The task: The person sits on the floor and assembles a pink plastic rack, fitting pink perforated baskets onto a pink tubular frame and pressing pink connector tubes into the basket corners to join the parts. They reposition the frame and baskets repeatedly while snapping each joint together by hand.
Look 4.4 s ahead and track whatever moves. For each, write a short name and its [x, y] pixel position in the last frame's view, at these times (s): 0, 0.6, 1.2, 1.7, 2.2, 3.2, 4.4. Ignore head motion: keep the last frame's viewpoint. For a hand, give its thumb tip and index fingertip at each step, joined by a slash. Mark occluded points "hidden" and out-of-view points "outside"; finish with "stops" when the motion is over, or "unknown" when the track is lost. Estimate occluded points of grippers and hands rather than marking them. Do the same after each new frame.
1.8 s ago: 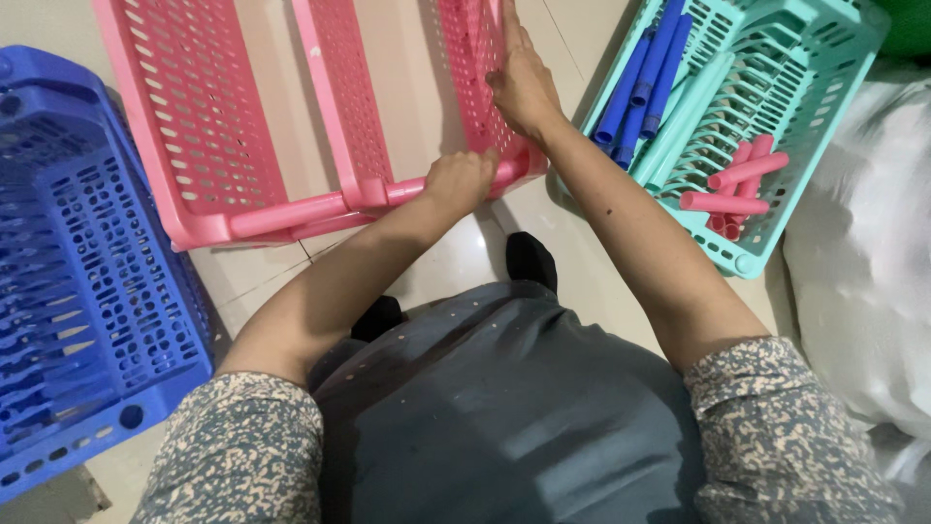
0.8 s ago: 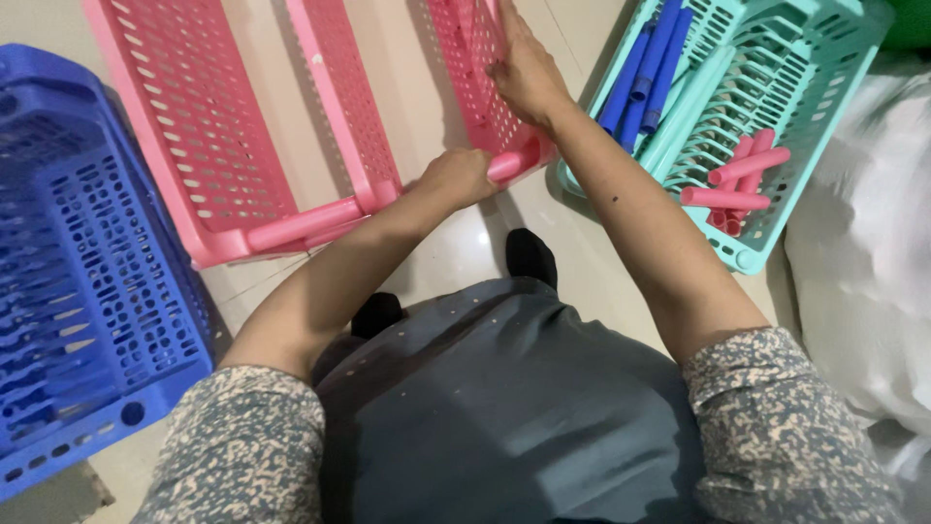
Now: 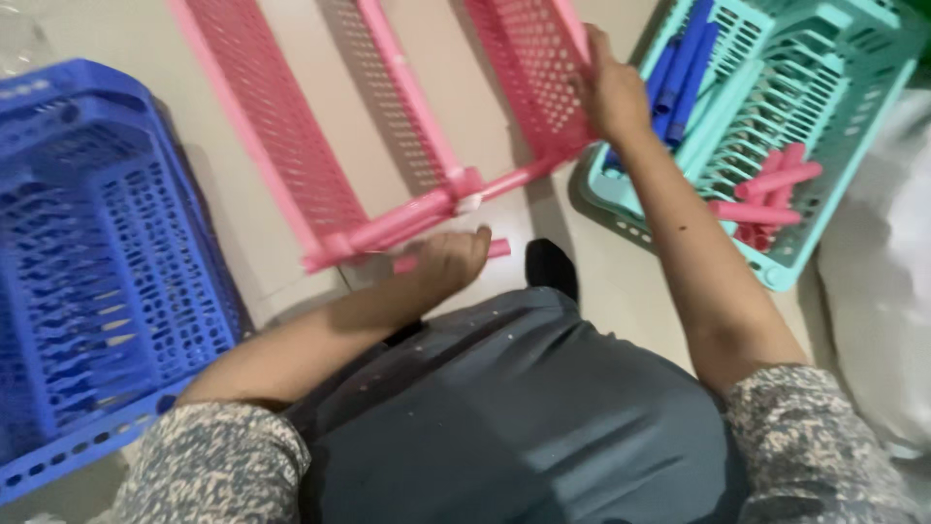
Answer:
pink three-tier plastic rack: [404, 102] [415, 97] [437, 92] [437, 92] [437, 92] [368, 111] [380, 94]
pink connector tube: [452, 256] [480, 269] [579, 265] [734, 237] [757, 222] stops
pink connector tube: [396, 223] [396, 223] [396, 223] [396, 223] [396, 223] [400, 197] [405, 190]
left hand: [476, 236]/[481, 225] [508, 283]/[498, 251] [586, 249]/[565, 231] [546, 261]/[547, 239] [475, 255]/[473, 233] [317, 144]/[312, 115] [301, 163]/[260, 98]
right hand: [571, 74]/[587, 20] [567, 79]/[589, 32] [547, 281]/[540, 259] [691, 234]/[696, 233] [694, 240]/[740, 236] [380, 220]/[380, 204] [370, 208]/[362, 195]

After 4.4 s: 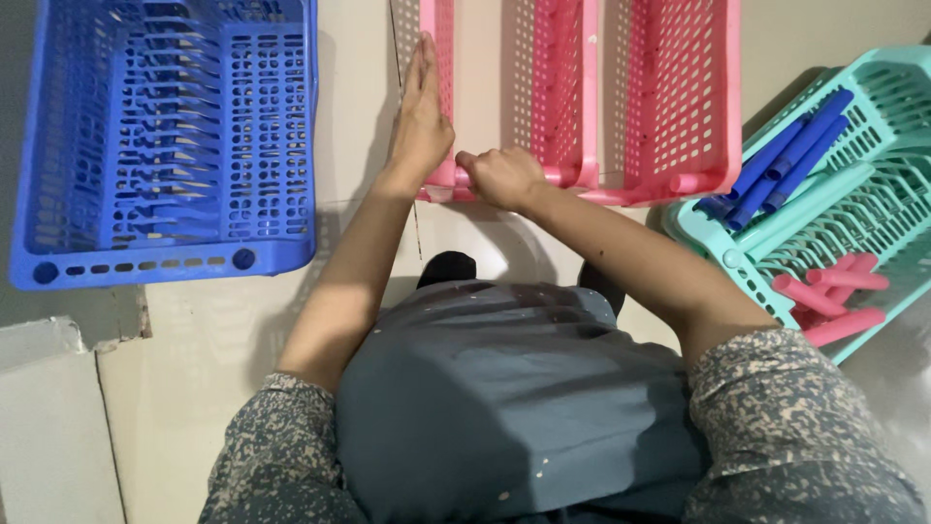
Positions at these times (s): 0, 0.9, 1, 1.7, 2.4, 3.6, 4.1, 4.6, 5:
pink connector tube: [509, 176] [520, 175] [519, 174] [520, 176] [514, 177] [507, 177] [490, 171] [506, 174] [504, 173]
left hand: [428, 117]/[420, 37] [434, 116]/[423, 35] [432, 117]/[421, 33] [428, 118]/[417, 31] [429, 121]/[416, 33] [419, 113]/[405, 27] [416, 101]/[403, 17] [527, 186]/[509, 151] [552, 207]/[533, 209]
right hand: [476, 184]/[470, 167] [479, 188]/[470, 167] [479, 184]/[472, 164] [497, 183]/[493, 165] [482, 185]/[476, 168] [466, 184]/[470, 165] [545, 111]/[558, 45] [568, 108]/[596, 59] [568, 107]/[596, 51]

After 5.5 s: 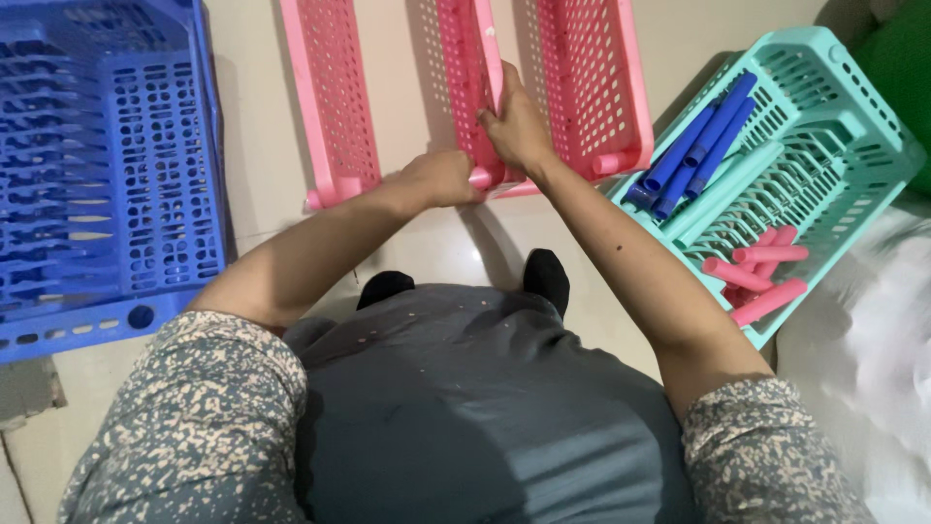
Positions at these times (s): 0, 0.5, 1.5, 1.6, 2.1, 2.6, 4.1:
left hand: [476, 199]/[461, 189] [480, 205]/[461, 201] [490, 203]/[468, 199] [477, 196]/[465, 195] [465, 174]/[464, 165] [490, 204]/[468, 197] [459, 197]/[443, 185]

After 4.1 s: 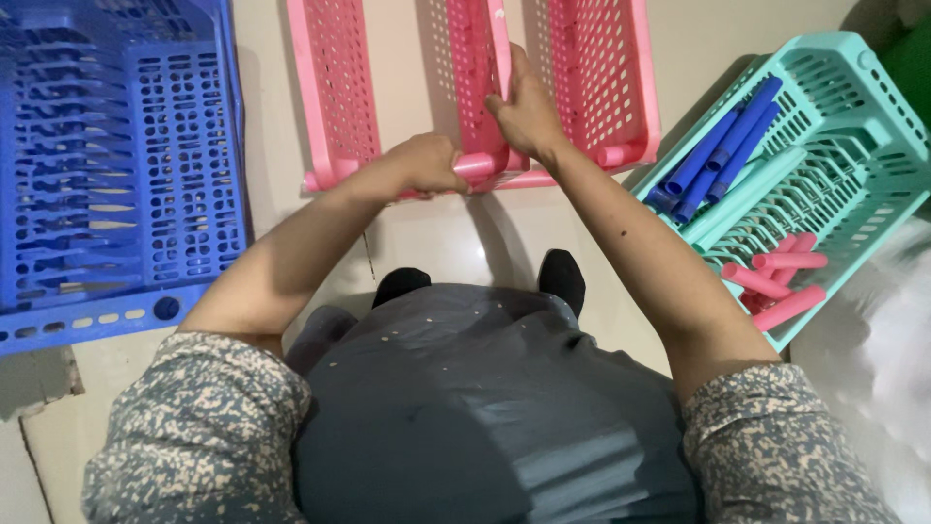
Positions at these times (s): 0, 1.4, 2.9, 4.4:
left hand: [463, 191]/[447, 179] [454, 183]/[454, 164] [463, 182]/[458, 164] [476, 189]/[467, 175]

